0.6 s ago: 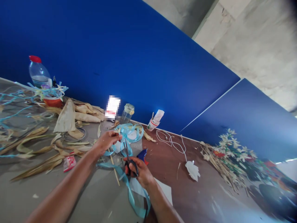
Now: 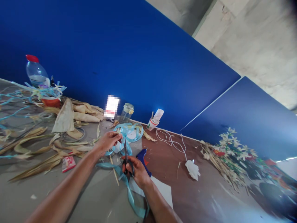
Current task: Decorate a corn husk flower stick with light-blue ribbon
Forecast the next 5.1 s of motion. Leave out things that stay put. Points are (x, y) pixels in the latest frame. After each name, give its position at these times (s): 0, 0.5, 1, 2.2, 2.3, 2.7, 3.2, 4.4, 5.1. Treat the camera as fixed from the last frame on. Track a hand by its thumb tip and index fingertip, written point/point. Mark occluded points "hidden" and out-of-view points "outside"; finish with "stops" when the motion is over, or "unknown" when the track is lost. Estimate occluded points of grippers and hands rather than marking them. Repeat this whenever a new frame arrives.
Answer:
right hand: (127, 164)/(122, 158) (125, 165)/(122, 159) (123, 168)/(121, 163) stops

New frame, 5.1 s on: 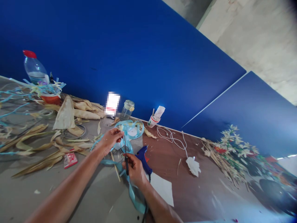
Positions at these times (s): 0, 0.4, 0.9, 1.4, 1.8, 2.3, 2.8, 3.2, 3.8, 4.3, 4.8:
corn husk flower stick: (122, 129) (122, 129) (122, 129) (122, 130) (124, 129) (125, 131) (128, 133) stops
long light-blue ribbon: (119, 165) (119, 165) (119, 165) (119, 166) (122, 151) (123, 150) stops
left hand: (126, 132)/(122, 136) (127, 133)/(122, 136) (127, 134)/(122, 136) (127, 133)/(123, 136) (127, 132)/(124, 136) (129, 133)/(128, 138) (132, 136)/(130, 141) stops
right hand: (122, 163)/(121, 156) (123, 163)/(122, 156) (123, 163)/(121, 157) (122, 164)/(122, 159) (125, 163)/(124, 159) (128, 163)/(125, 158) (130, 162)/(127, 156) (131, 161)/(126, 156) (130, 160)/(126, 157) stops

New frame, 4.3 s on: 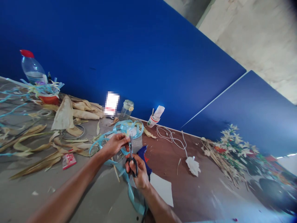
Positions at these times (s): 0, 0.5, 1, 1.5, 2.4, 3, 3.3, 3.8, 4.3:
black-handled scissors: (131, 157) (131, 157) (131, 157) (131, 157) (134, 158) (132, 156) (145, 150) (127, 143) (124, 150)
corn husk flower stick: (128, 135) (128, 135) (128, 135) (127, 135) (128, 135) (126, 134) (126, 134) (118, 128) (122, 129)
left hand: (131, 138)/(129, 143) (131, 138)/(129, 143) (130, 139)/(129, 144) (130, 138)/(128, 143) (130, 139)/(129, 143) (128, 137)/(127, 141) (128, 138)/(126, 144) (121, 131)/(121, 134) (125, 130)/(123, 135)
right hand: (132, 161)/(126, 158) (131, 163)/(126, 159) (130, 163)/(126, 160) (133, 162)/(126, 161) (136, 160)/(127, 160) (135, 159)/(128, 157) (141, 150)/(140, 146) (127, 144)/(129, 143) (128, 138)/(127, 136)

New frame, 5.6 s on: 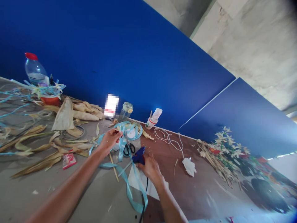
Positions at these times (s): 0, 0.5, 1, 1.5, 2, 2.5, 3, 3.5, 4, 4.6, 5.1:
blue hot glue gun: (139, 157) (155, 147) (135, 151) (135, 151) (135, 151) (136, 152) (137, 152) (136, 151) (137, 151) stops
right hand: (139, 164)/(140, 157) (153, 151)/(149, 150) (132, 157)/(131, 156) stops

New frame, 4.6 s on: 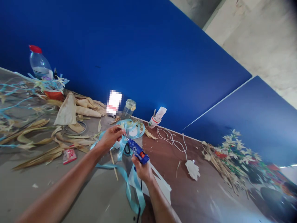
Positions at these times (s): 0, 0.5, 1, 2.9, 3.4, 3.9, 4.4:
blue hot glue gun: (138, 152) (139, 151) (145, 156) (148, 155) stops
corn husk flower stick: (123, 128) (121, 126) (122, 127) (127, 133) stops
right hand: (132, 156)/(134, 162) (135, 157)/(139, 155) (148, 154)/(147, 153) (125, 141)/(128, 143) (122, 148)/(127, 142) (129, 141)/(126, 143) (123, 145)/(128, 146)

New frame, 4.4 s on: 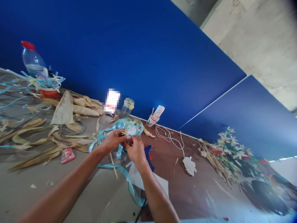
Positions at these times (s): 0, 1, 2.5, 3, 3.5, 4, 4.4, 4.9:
right hand: (122, 144)/(127, 144) (126, 142)/(128, 146) (119, 150)/(124, 148) (126, 142)/(127, 143) (123, 145)/(129, 146) (124, 143)/(130, 145) stops

